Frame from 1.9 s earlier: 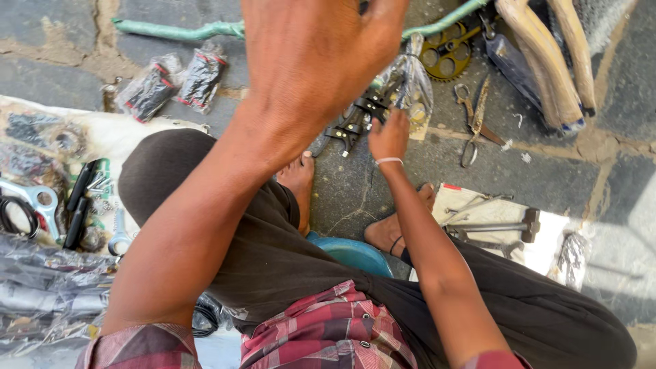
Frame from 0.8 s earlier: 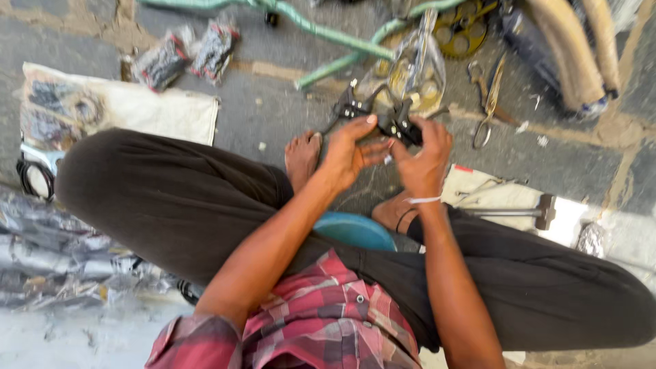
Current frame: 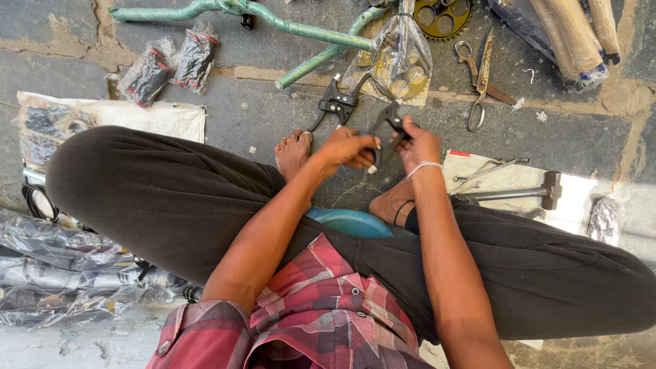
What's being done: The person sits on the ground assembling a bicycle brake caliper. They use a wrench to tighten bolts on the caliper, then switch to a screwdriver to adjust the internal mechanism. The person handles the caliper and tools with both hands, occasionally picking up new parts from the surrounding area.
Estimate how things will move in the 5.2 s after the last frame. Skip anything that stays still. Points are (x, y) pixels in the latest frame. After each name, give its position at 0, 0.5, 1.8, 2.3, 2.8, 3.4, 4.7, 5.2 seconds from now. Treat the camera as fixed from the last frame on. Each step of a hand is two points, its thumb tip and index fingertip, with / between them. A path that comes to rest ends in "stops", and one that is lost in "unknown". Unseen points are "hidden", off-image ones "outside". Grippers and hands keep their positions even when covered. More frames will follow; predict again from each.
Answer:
black bicycle brake lever: (393, 120) (384, 138) (397, 100) (414, 105) (389, 98) (389, 101) (336, 98) (343, 103)
black bicycle brake lever: (372, 155) (384, 170) (316, 135) (316, 135) (316, 135) (316, 135) (367, 128) (341, 96)
left hand: (397, 134)/(388, 143) (393, 150)/(377, 170) (379, 104)/(371, 89) (392, 124)/(385, 103) (371, 100)/(366, 96) (376, 102)/(371, 97) (322, 84)/(307, 88) (373, 88)/(393, 76)
right hand: (401, 91)/(393, 100) (390, 108)/(389, 115) (408, 100)/(402, 100) (403, 123)/(395, 111) (392, 118)/(389, 121) (387, 113)/(388, 123) (383, 103)/(392, 96) (401, 114)/(409, 93)

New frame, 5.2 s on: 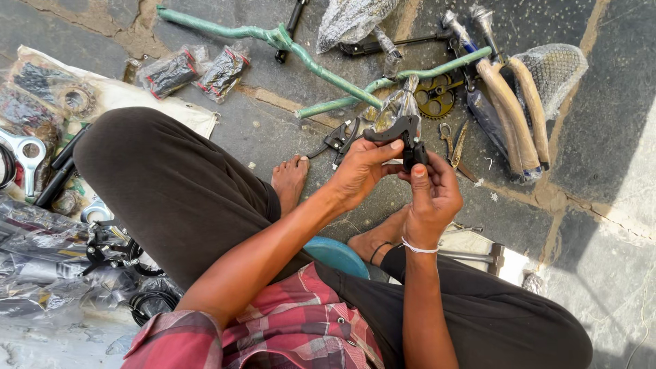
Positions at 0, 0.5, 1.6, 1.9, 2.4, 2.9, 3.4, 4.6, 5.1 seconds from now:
black bicycle brake lever: (407, 135) (403, 154) (465, 160) (464, 160) (419, 149) (389, 140) (422, 132) (395, 133) (396, 133)
steel ring wrench: hidden hidden hidden hidden hidden hidden outside (429, 183) (434, 184)
left hand: (401, 140)/(415, 135) (386, 165)/(421, 143) (426, 191)/(427, 155) (424, 191)/(426, 163) (397, 155)/(382, 140) (365, 159)/(345, 114) (403, 167)/(404, 133) (395, 173)/(396, 120) (397, 172)/(398, 123)
right hand: (419, 165)/(424, 151) (417, 183)/(398, 167) (494, 188)/(465, 171) (486, 185)/(461, 169) (642, 308)/(637, 304) (419, 238)/(415, 241) (651, 310)/(610, 299) (459, 237)/(450, 236) (454, 238)/(444, 244)

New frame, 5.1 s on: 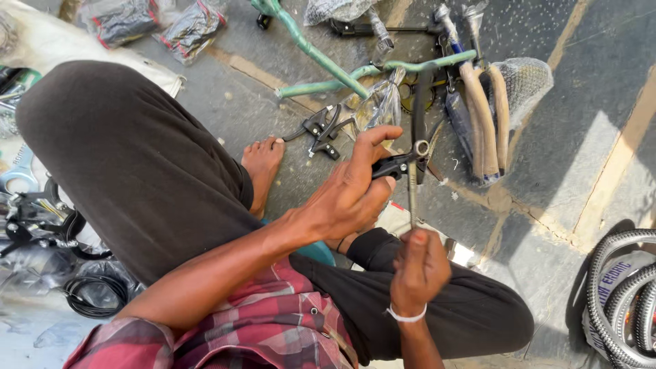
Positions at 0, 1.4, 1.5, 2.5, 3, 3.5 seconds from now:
black bicycle brake lever: (410, 161) (405, 153) (382, 157) (322, 145) (360, 146) (393, 148)
steel ring wrench: (413, 191) (611, 368) hidden hidden hidden hidden
left hand: (383, 180)/(392, 129) (365, 159)/(381, 145) (362, 147)/(372, 146) (316, 136)/(309, 140) (352, 145)/(350, 145) (376, 141)/(379, 143)
right hand: (427, 248)/(415, 251) (622, 363)/(601, 336) (535, 293)/(515, 284) (419, 297)/(418, 298) (433, 285)/(429, 281) (546, 298)/(547, 283)

